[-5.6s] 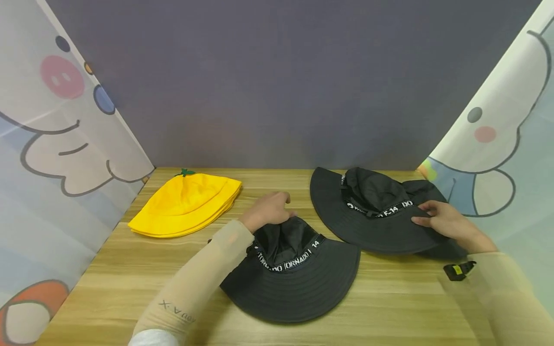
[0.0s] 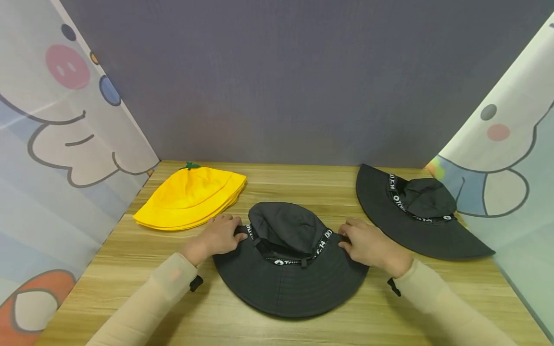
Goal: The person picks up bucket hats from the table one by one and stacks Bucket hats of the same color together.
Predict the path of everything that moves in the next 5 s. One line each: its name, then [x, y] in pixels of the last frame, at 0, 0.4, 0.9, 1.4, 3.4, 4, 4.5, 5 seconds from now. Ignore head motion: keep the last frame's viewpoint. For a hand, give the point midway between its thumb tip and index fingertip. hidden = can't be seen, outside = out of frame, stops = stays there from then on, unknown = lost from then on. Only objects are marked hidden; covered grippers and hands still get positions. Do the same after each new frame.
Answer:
black bucket hat with lettered band: [290, 259] [289, 258] [290, 258] [298, 244] [301, 241] stops
black bucket hat with lettered band: [420, 213] [420, 213] [420, 213] [420, 213] hidden hidden [419, 200] [410, 191]
left hand: [241, 235] [243, 236] [255, 249] [265, 241] [267, 237] [267, 238] [267, 238] [266, 233]
right hand: [342, 246] [333, 269] [334, 265] [338, 242] unknown

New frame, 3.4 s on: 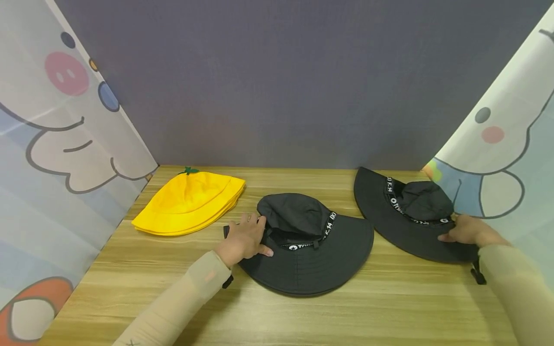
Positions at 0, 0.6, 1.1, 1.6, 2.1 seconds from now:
black bucket hat with lettered band: hidden hidden [415, 203] [407, 194] [392, 188]
left hand: [266, 241] [266, 242] [266, 241] [265, 236] [265, 219]

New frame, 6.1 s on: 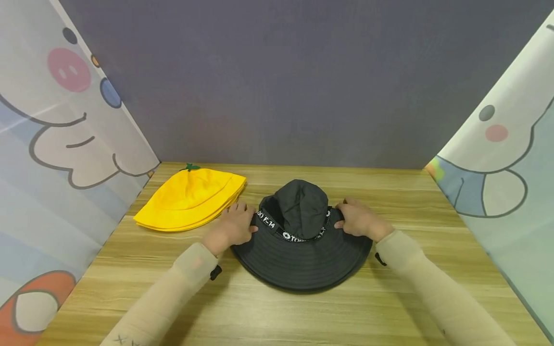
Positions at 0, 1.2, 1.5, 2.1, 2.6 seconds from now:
black bucket hat with lettered band: [299, 234] [304, 227] [307, 219] [314, 204] [317, 195]
left hand: [253, 222] [272, 232] [277, 224] [284, 206] [288, 197]
right hand: [336, 219] [336, 233] unknown

